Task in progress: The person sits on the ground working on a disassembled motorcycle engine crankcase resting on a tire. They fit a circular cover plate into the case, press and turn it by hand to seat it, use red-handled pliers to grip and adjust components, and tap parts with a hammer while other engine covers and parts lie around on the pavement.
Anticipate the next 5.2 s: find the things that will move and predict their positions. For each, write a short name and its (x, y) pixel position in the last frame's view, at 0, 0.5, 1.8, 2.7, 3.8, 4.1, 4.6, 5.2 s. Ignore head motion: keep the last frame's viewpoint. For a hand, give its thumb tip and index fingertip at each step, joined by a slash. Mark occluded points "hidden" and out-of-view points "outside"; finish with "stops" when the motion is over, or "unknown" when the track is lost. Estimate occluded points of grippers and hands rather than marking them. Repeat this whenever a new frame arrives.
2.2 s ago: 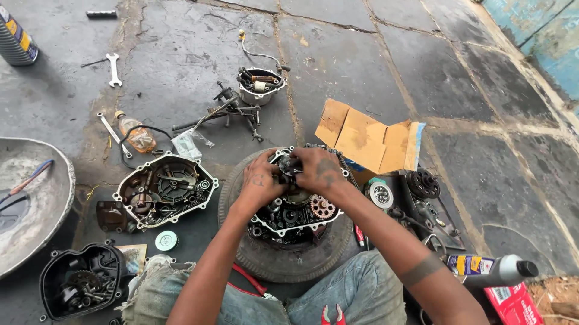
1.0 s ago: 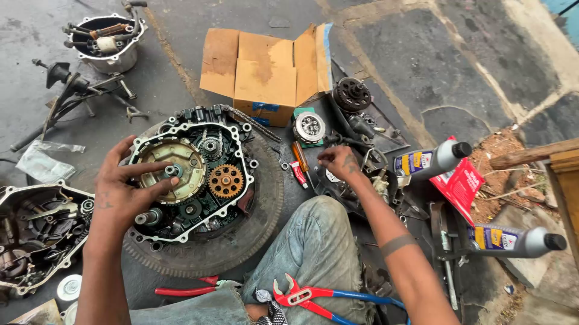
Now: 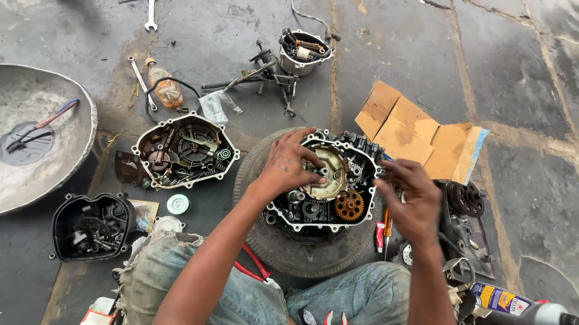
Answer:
right hand: (378, 183)/(384, 164) (318, 180)/(329, 166) (325, 183)/(326, 164) (321, 180)/(330, 163) (323, 181)/(328, 170) (329, 176)/(334, 160) (322, 181)/(330, 164) (319, 183)/(328, 166)

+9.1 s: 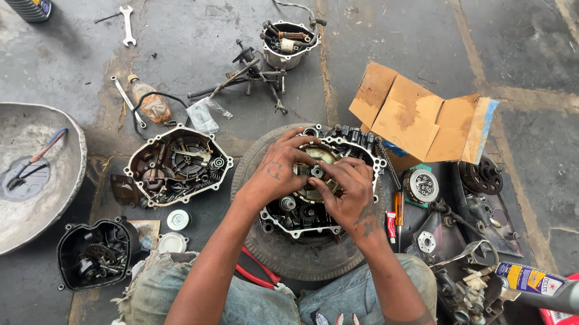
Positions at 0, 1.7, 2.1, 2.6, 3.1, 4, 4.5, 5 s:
red and blue water pump pliers: (347, 320) hidden (326, 226) (317, 230) (323, 227) (324, 223) (315, 236) (361, 272)
left hand: (309, 179)/(317, 165) (320, 185)/(320, 161) (317, 185)/(317, 163) stops

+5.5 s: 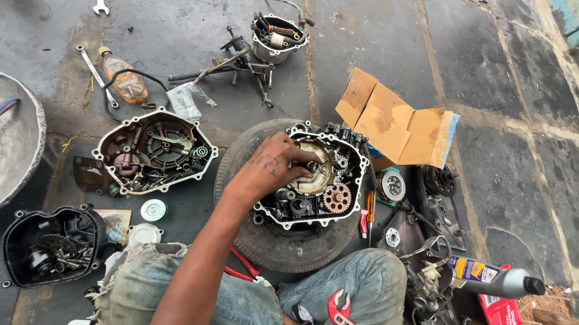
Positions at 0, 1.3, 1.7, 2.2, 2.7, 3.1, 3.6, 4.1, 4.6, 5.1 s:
red and blue water pump pliers: (341, 312) (344, 301) stops
left hand: (307, 178)/(317, 158) (309, 174)/(315, 153) (309, 173)/(316, 153) (309, 173)/(316, 153) (309, 174)/(317, 151) (309, 172)/(315, 152) (306, 169)/(317, 150) (303, 167)/(319, 137) (303, 169)/(316, 140) (306, 170)/(317, 150)
right hand: (357, 288)/(364, 267) (317, 174)/(322, 162) (317, 174)/(324, 159) (317, 174)/(323, 160) (317, 173)/(320, 162) (317, 172)/(321, 159) (313, 174)/(319, 155) (309, 172)/(317, 154) (314, 177)/(313, 158) (314, 179)/(317, 160)

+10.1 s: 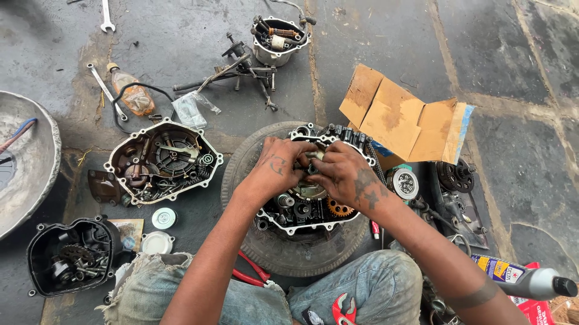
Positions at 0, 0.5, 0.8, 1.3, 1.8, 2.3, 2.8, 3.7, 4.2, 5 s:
left hand: (300, 173)/(317, 151) (302, 175)/(317, 150) (303, 178)/(316, 152) (301, 177)/(314, 152) (300, 176)/(313, 151) (301, 173)/(313, 150) (308, 176)/(316, 152) (310, 185)/(312, 174) stops
right hand: (311, 183)/(315, 168) (315, 187)/(312, 168) (310, 194)/(312, 168) (312, 185)/(309, 170) (315, 184)/(316, 172) (327, 177)/(323, 172) (316, 192)/(321, 168) (312, 182)/(321, 172) stops

